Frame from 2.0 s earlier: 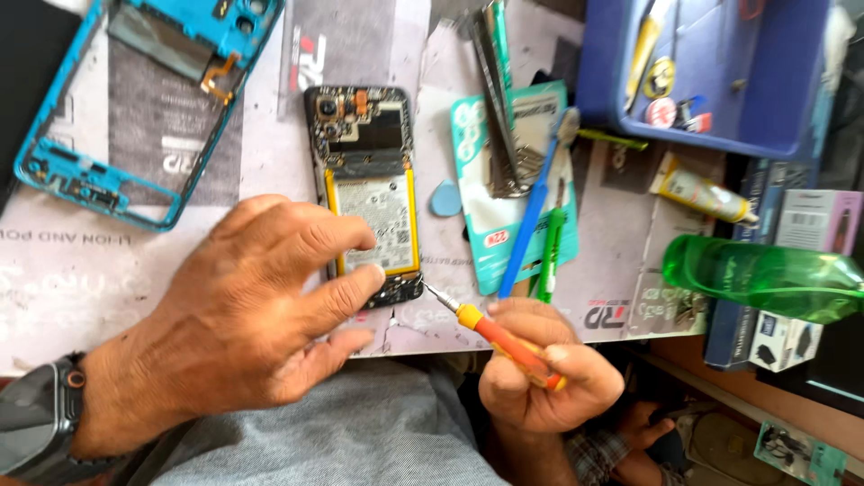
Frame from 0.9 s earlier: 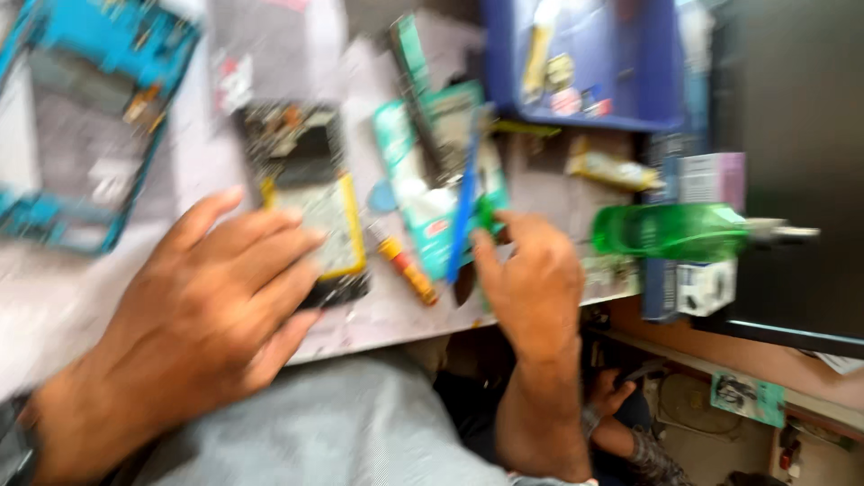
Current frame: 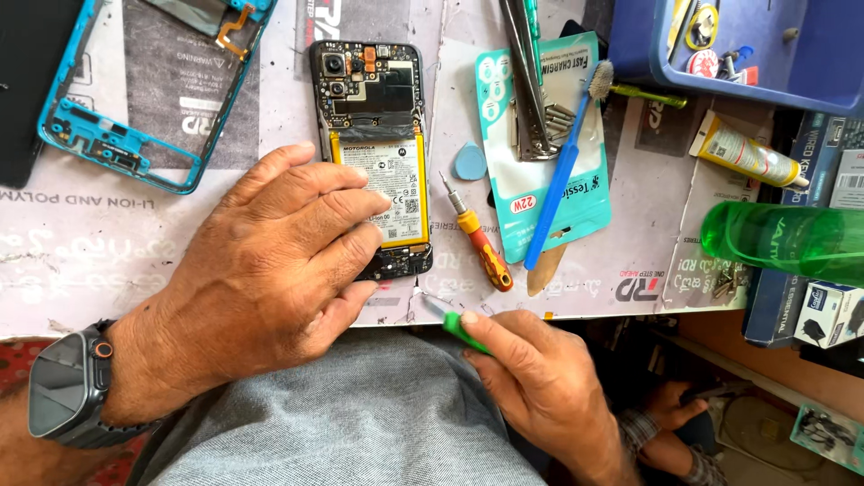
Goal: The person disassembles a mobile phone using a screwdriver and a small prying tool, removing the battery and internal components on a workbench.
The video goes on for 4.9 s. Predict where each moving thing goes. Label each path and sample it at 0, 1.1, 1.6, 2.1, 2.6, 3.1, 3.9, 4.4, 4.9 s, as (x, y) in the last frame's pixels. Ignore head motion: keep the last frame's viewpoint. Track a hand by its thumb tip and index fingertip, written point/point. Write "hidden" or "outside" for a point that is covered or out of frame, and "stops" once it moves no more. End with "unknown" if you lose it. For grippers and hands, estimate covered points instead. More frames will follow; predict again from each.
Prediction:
orange and yellow screwdriver: (477, 236) (477, 236) (477, 236) (477, 236) (477, 236) (477, 236) (477, 236) (486, 248) (520, 222)
green utility knife: (473, 335) (435, 317) (434, 320) (438, 321) (438, 319) (443, 320) (510, 343) (495, 311) (530, 271)
opened phone with yellow-edged battery: (374, 162) (374, 162) (374, 162) (374, 162) (374, 162) (374, 162) (374, 162) (391, 171) (376, 176)
left hand: (366, 296)/(377, 236) (357, 293)/(375, 240) (357, 294)/(374, 244) (369, 297)/(382, 242) (369, 300)/(381, 239) (370, 294)/(381, 240) (358, 289)/(378, 232) (392, 264)/(423, 232) (387, 239)/(436, 220)
right hand: (471, 361)/(468, 314) (441, 349)/(430, 305) (438, 348)/(432, 310) (438, 346)/(436, 307) (439, 345)/(437, 305) (451, 345)/(445, 309) (500, 353)/(491, 320) (481, 278)/(521, 270) (502, 244)/(554, 237)

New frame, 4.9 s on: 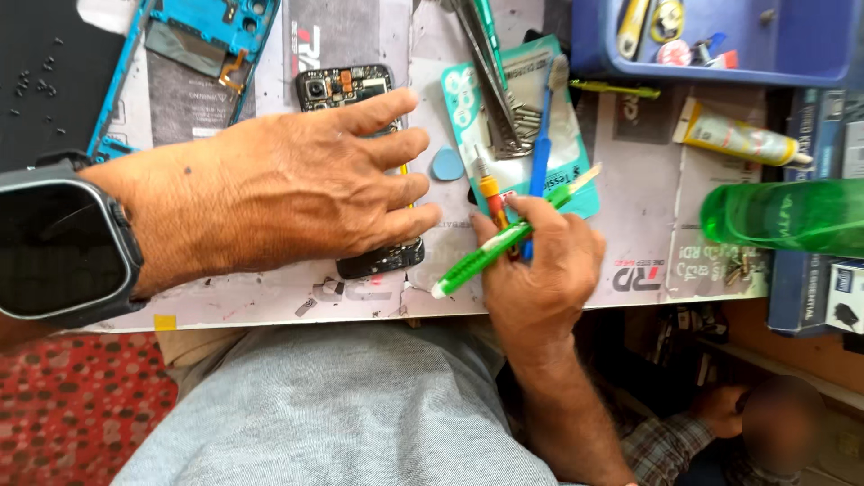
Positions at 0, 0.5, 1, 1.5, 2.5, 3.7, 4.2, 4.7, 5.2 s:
green utility knife: (502, 243) (498, 325) (471, 350) (458, 336) (451, 334) (435, 338) (446, 339) (457, 337) (466, 329)
opened phone with yellow-edged battery: (362, 171) (350, 156) (326, 168) (334, 167) (310, 164) stops
left hand: (365, 219)/(409, 200) (357, 211)/(431, 177) (361, 295)/(344, 199) (346, 291)/(345, 206) (349, 283)/(346, 202) (348, 287)/(347, 209) stops
right hand: (477, 222)/(517, 206) (465, 290)/(480, 270) (447, 325)/(454, 301) (433, 317)/(442, 297) (421, 326)/(419, 302) (420, 332)/(405, 315) (426, 328)/(417, 311) (428, 312)/(427, 300) (433, 305)/(435, 291)

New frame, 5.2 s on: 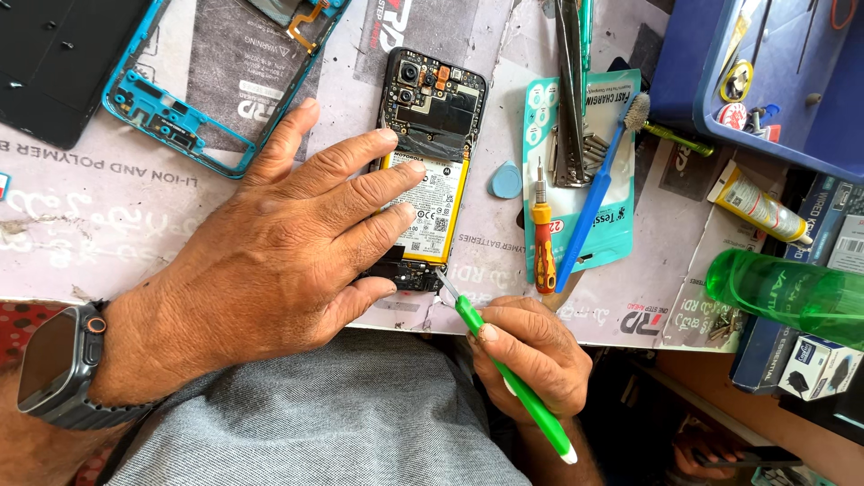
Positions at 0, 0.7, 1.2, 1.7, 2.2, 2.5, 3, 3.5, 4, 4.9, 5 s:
green utility knife: (508, 369) (523, 362) (509, 310) (508, 267) (507, 255) (548, 289) (581, 263) (568, 294) (578, 267) (549, 277) (552, 272)
opened phone with yellow-edged battery: (421, 171) (421, 171) (421, 171) (421, 171) (409, 212) (409, 214) (404, 222) (395, 219) (390, 214) (369, 220) (370, 220)
left hand: (389, 298)/(406, 218) (377, 301)/(401, 216) (372, 306)/(401, 221) (391, 274)/(396, 191) (433, 136)/(430, 86) (427, 102)/(430, 97) (433, 115)/(443, 115) (435, 124)/(437, 120) (429, 134)/(429, 133) (426, 145)/(431, 152) (427, 144)/(432, 150)
right hand: (467, 332)/(484, 324) (489, 331)/(513, 322) (473, 268)/(492, 248) (471, 224)/(486, 199) (471, 216)/(484, 194) (496, 246)/(519, 212) (544, 233)/(570, 194) (529, 269)/(544, 234) (540, 245)/(554, 216) (517, 269)/(527, 245) (523, 266)/(532, 243)

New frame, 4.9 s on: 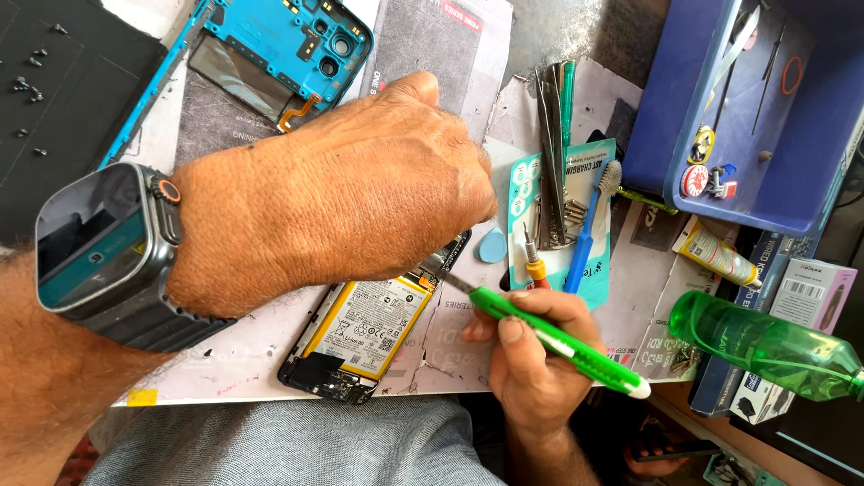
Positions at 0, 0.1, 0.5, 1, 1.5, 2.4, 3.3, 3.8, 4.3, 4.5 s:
green utility knife: (543, 331) (545, 326) (545, 327) (532, 334) (533, 336) (592, 396) (510, 368) (510, 364) (500, 353) (499, 352)
left hand: (431, 213)/(436, 220) (432, 213)/(436, 218) (429, 211)/(438, 218) (431, 212)/(432, 216) (443, 215)/(440, 217) (439, 222)/(436, 223) (432, 229)/(449, 222) stops
right hand: (512, 322)/(522, 299) (518, 318)/(526, 296) (526, 326)/(527, 301) (524, 333)/(529, 308) (523, 334)/(527, 310) (598, 416)/(601, 388) (532, 400)/(536, 373) (529, 399)/(537, 378) (522, 390)/(529, 370) (522, 389)/(527, 367)

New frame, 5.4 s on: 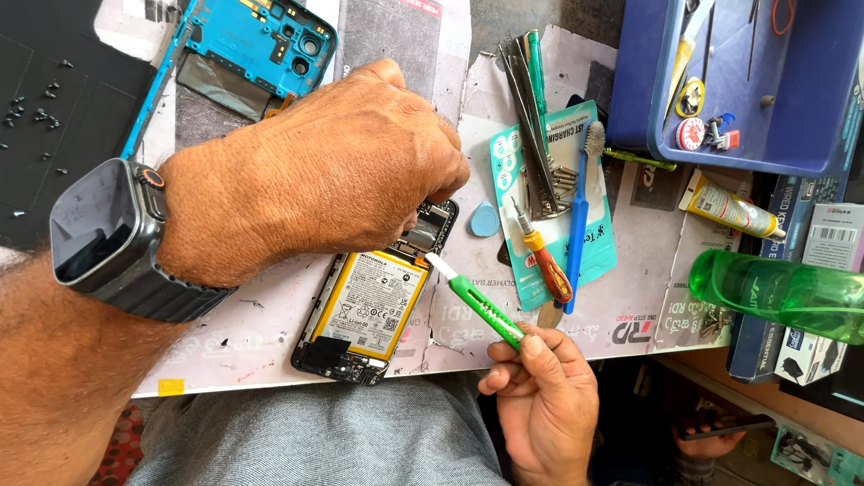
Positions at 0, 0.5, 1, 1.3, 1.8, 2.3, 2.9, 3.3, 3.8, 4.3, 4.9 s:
green utility knife: (494, 317) (504, 331) (558, 341) (532, 360) (520, 280) (520, 268) (519, 255) (519, 252) (518, 279) (512, 273) (510, 273)
right hand: (538, 345)/(524, 332) (526, 365)/(538, 341) (584, 354)/(586, 331) (499, 348)/(517, 324) (503, 278)/(509, 257) (502, 267)/(501, 249) (512, 248)/(502, 243) (511, 242)/(503, 243) (493, 273)/(495, 255) (489, 270)/(489, 252) (485, 271)/(488, 251)

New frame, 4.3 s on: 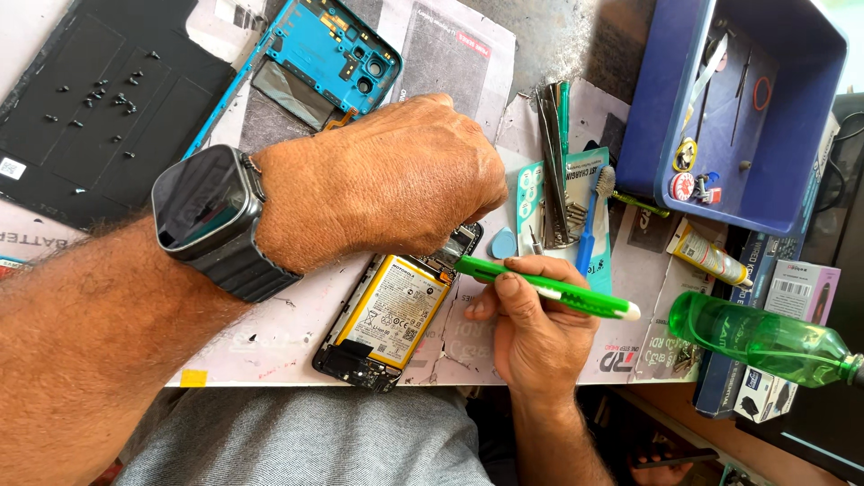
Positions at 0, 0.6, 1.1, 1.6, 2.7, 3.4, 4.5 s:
green utility knife: (535, 285) (534, 285) (533, 277) (531, 267) (534, 345) (542, 311) (541, 379)
left hand: (444, 218)/(457, 216) (448, 215)/(455, 208) (447, 218)/(458, 210) (446, 221)/(456, 210) (444, 228)/(466, 214) (441, 232)/(466, 216) (352, 378)/(368, 321)
right hand: (514, 280)/(515, 263) (510, 281)/(513, 263) (513, 274)/(513, 257) (518, 264)/(514, 252) (507, 329)/(525, 315) (520, 306)/(528, 290) (511, 373)/(521, 350)

